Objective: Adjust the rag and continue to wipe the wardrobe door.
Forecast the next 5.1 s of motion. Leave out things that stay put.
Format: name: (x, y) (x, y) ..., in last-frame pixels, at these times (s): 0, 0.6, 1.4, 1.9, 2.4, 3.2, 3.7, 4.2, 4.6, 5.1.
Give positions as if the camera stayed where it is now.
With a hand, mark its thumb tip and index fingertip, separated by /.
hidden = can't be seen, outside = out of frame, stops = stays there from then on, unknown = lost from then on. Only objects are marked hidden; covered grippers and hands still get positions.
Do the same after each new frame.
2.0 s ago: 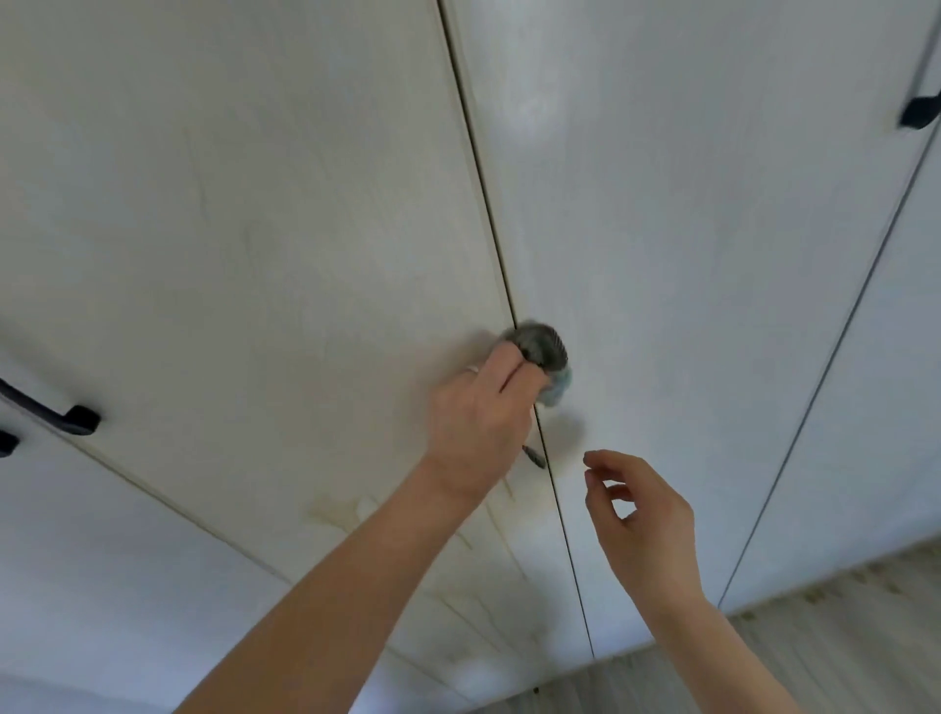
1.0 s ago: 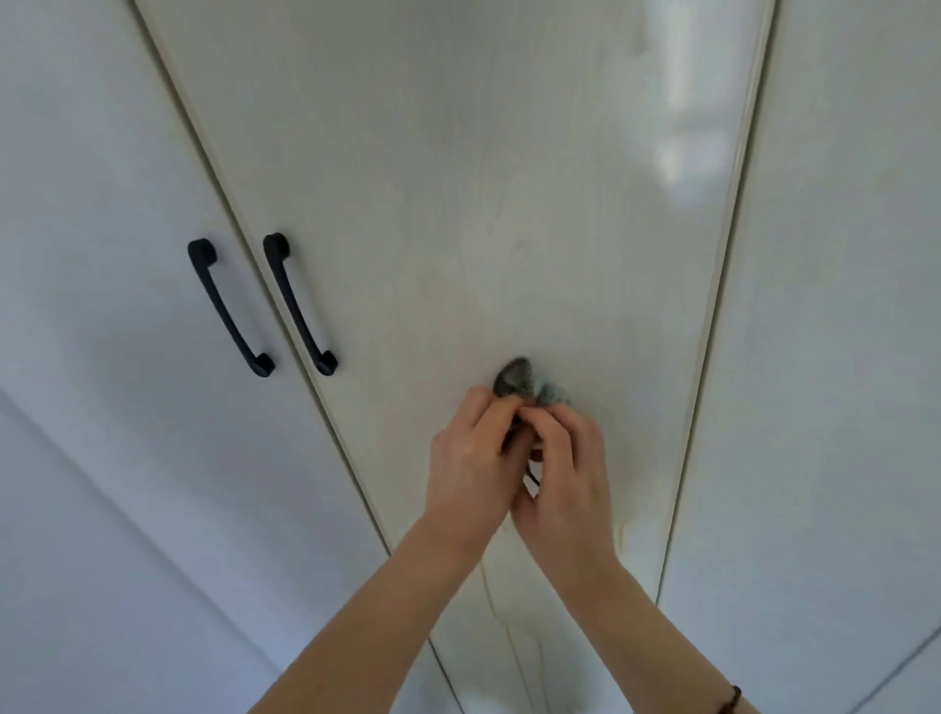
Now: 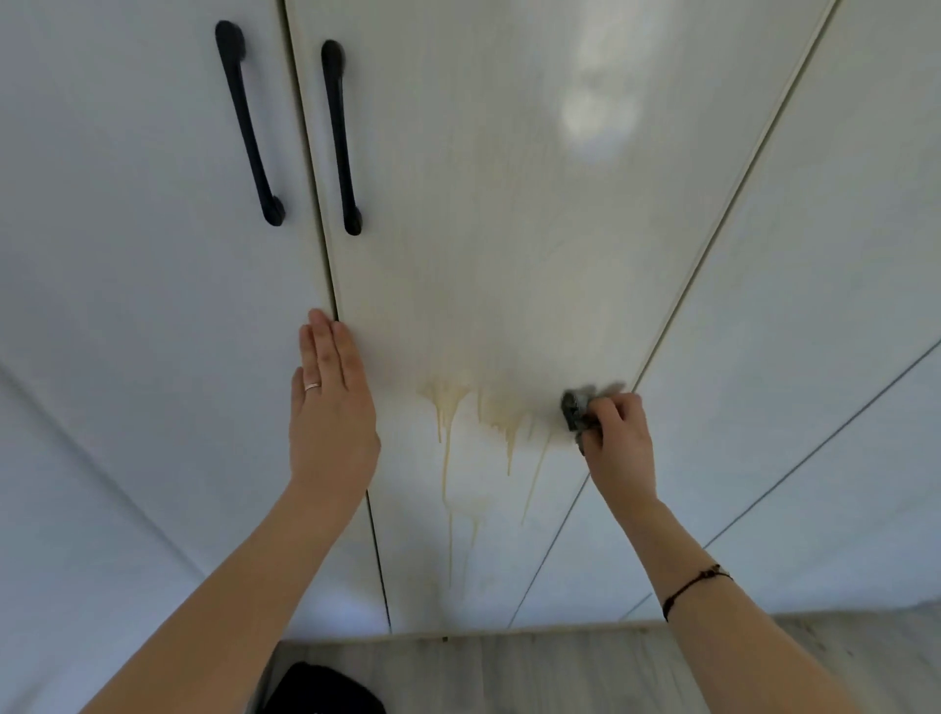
grey cleaning rag: (582, 412) (499, 411) (321, 323) (356, 300) (485, 325) (548, 389) (551, 445) (585, 425) (583, 420) (578, 428)
left hand: (334, 410)/(325, 332) (339, 440)/(329, 369) (353, 459)/(339, 387) (376, 486)/(346, 416) (379, 489)/(348, 417) (388, 490)/(354, 418) (383, 490)/(354, 427) (382, 493)/(352, 425) (378, 493)/(354, 426) (356, 478)/(352, 427)
right hand: (597, 428)/(591, 414) (513, 420)/(503, 412) (349, 331)/(328, 328) (386, 305)/(357, 289) (505, 338)/(483, 324) (579, 402)/(552, 387) (582, 459)/(557, 447) (604, 432)/(588, 425) (600, 432)/(586, 420) (569, 432)/(575, 427)

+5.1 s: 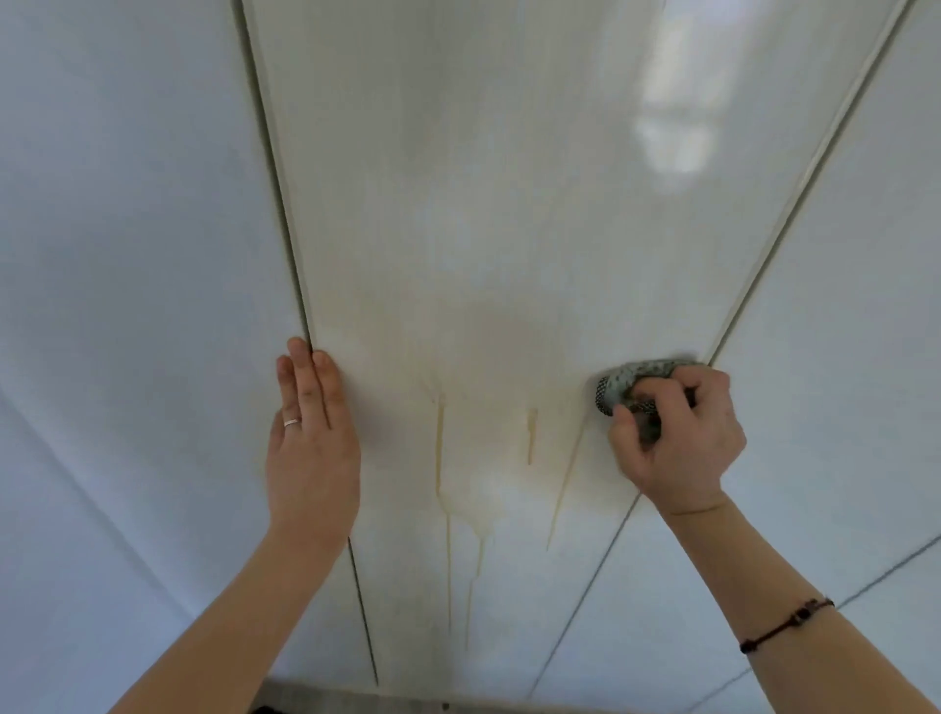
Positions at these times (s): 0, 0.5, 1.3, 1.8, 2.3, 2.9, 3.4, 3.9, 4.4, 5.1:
grey cleaning rag: (638, 390) (635, 388) (601, 362) (638, 402) (688, 456) (734, 427) (572, 448) (482, 448) (467, 374) (421, 445)
left hand: (309, 434)/(309, 358) (313, 429)/(302, 376) (318, 435)/(308, 388) (315, 439)/(305, 392) (306, 441)/(295, 401) (312, 439)/(295, 401) (309, 451)/(291, 404) (311, 452)/(295, 401) (313, 451)/(294, 407) (312, 458)/(293, 405)
right hand: (625, 396)/(634, 388) (645, 383)/(653, 395) (624, 362)/(626, 394) (652, 396)/(658, 424) (691, 451)/(694, 478) (733, 425)/(733, 453) (583, 440)/(587, 462) (490, 436)/(499, 454) (483, 369)/(488, 394) (422, 434)/(438, 447)

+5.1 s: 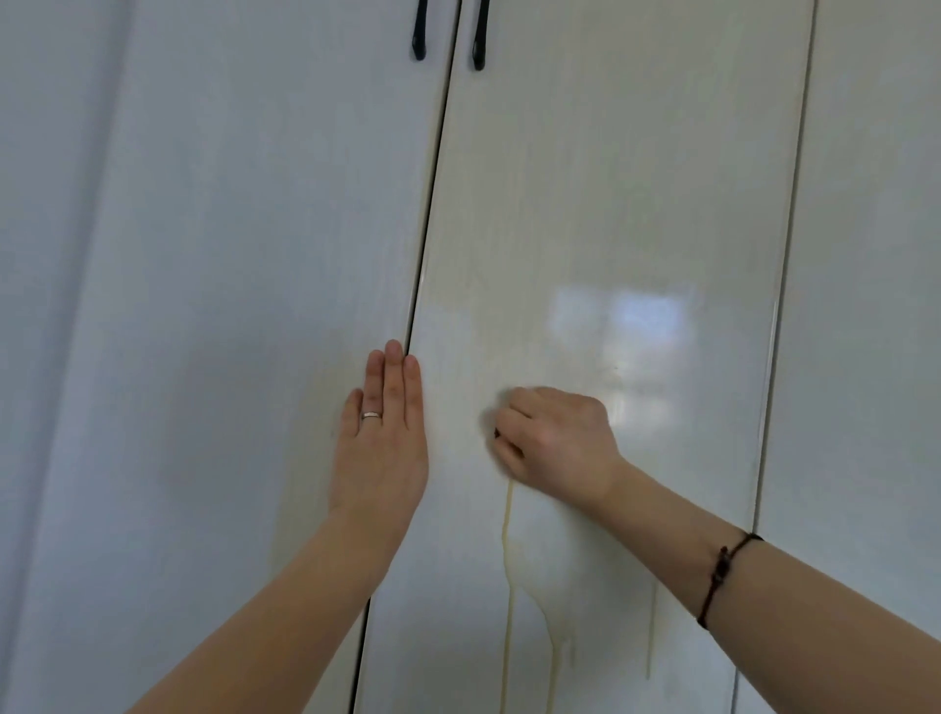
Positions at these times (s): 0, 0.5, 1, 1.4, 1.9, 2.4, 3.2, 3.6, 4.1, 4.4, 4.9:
grey cleaning rag: (501, 436) (474, 398) (446, 247) (414, 247) (373, 322) (332, 397) (459, 368) (542, 380) (633, 396) (690, 405) hidden
left hand: (391, 419)/(391, 353) (391, 418)/(391, 353) (387, 425)/(394, 356) (373, 487)/(395, 413) (334, 671)/(365, 611) outside/(357, 646) (391, 538)/(399, 456) (382, 542)/(389, 475) stops
right hand: (503, 422)/(521, 436) (485, 382)/(496, 398) (460, 251)/(467, 265) (422, 248)/(431, 256) (374, 510)/(376, 509) (355, 402)/(359, 409) (477, 372)/(484, 382) (558, 381)/(570, 398) (478, 519)/(494, 529) (695, 414)/(707, 438) (544, 568)/(560, 576)

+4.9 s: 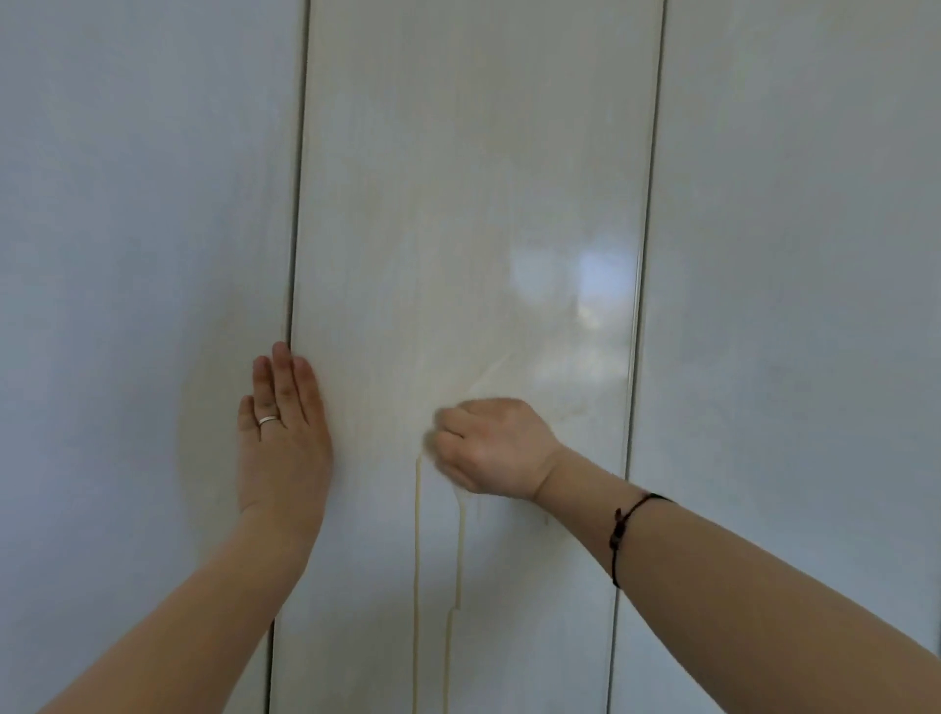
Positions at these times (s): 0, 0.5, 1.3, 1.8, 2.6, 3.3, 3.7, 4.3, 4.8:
grey cleaning rag: hidden hidden (547, 385) (537, 428) (586, 440) (613, 349) (483, 472) (510, 424) (433, 303)
right hand: (445, 436)/(461, 441) (417, 457)/(430, 470) (567, 390)/(563, 381) (533, 439)/(545, 434) (598, 425)/(606, 414) (608, 325)/(640, 324) (484, 461)/(502, 448) (506, 409)/(530, 411) (447, 298)/(447, 296)

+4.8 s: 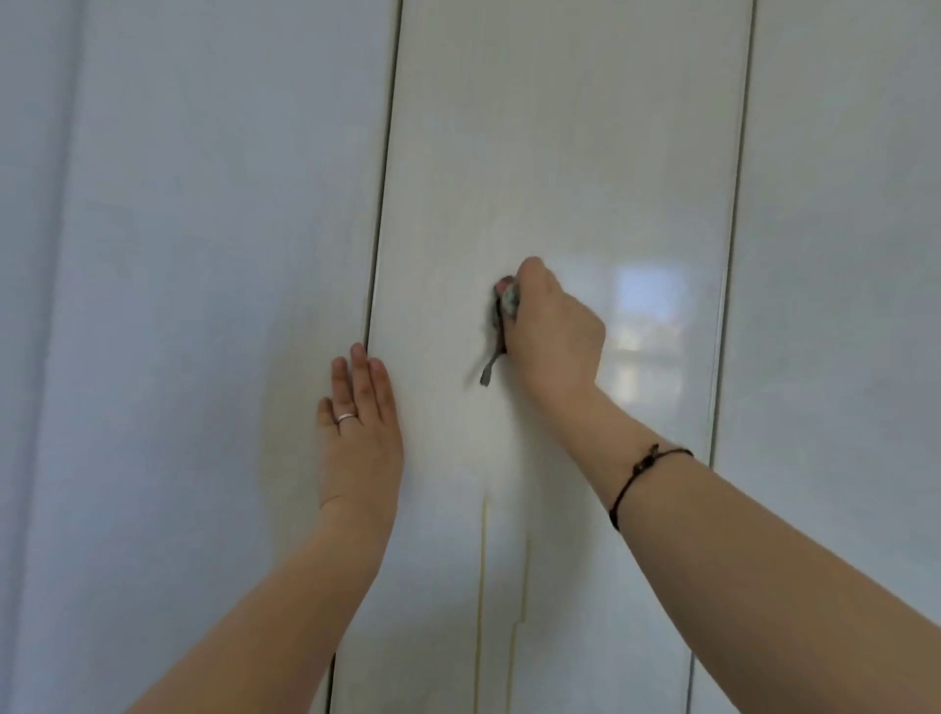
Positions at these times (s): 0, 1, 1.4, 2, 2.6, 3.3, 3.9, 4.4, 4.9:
grey cleaning rag: (507, 306) (557, 585) (608, 576) (642, 645) (399, 504) (331, 498) (314, 469) (265, 627) (255, 656)
left hand: (366, 417)/(359, 360) (363, 423)/(359, 363) (356, 453)/(351, 397) (344, 495)/(339, 439) (345, 573)/(329, 513) (335, 701)/(342, 615) outside/(338, 661) outside outside
right hand: (521, 302)/(522, 300) (559, 572)/(567, 560) (616, 570)/(629, 557) (653, 643)/(660, 634) (410, 522)/(418, 494) (352, 495)/(351, 472) (329, 467)/(330, 449) (294, 607)/(274, 600) (251, 652)/(247, 617)

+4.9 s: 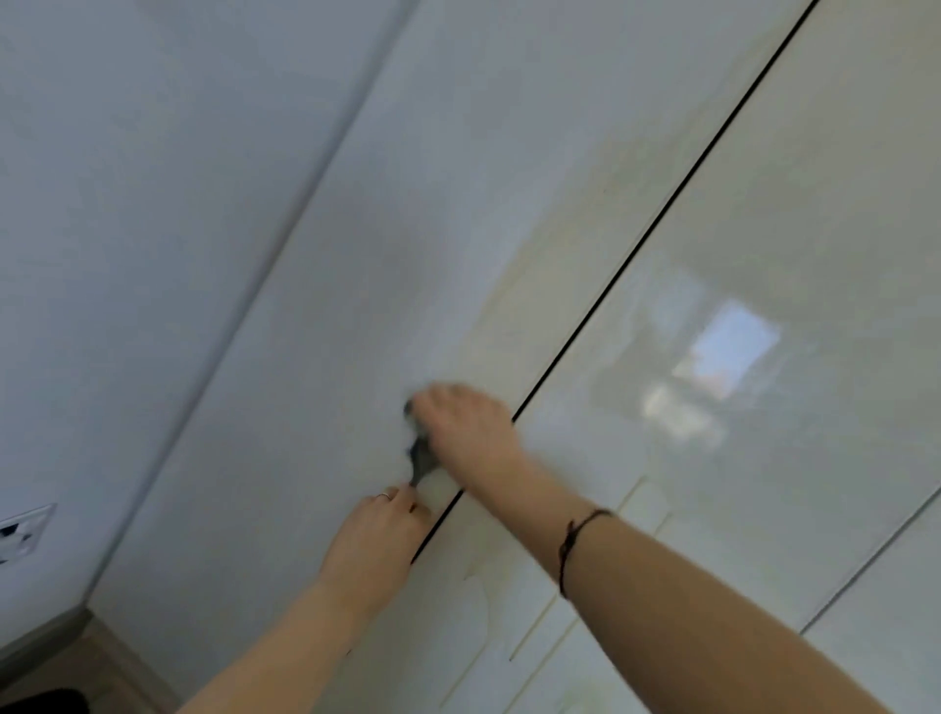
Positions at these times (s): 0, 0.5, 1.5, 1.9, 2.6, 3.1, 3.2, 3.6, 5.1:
grey cleaning rag: (421, 442) (589, 361) (452, 440) (351, 596) (300, 659) (397, 568) (365, 633) (426, 521) (452, 570)
left hand: (382, 573)/(406, 558) (415, 544)/(429, 534) (332, 622)/(325, 594) (315, 629)/(311, 606) (248, 670)/(263, 647) (318, 654)/(300, 631) (334, 645)/(319, 631) (348, 595)/(338, 612) (415, 548)/(406, 551)
right hand: (420, 437)/(424, 409) (597, 371)/(617, 361) (462, 447)/(474, 435) (360, 604)/(363, 590) (308, 695)/(301, 680) (408, 587)/(411, 575) (379, 655)/(379, 636) (421, 523)/(437, 514) (454, 571)/(465, 567)

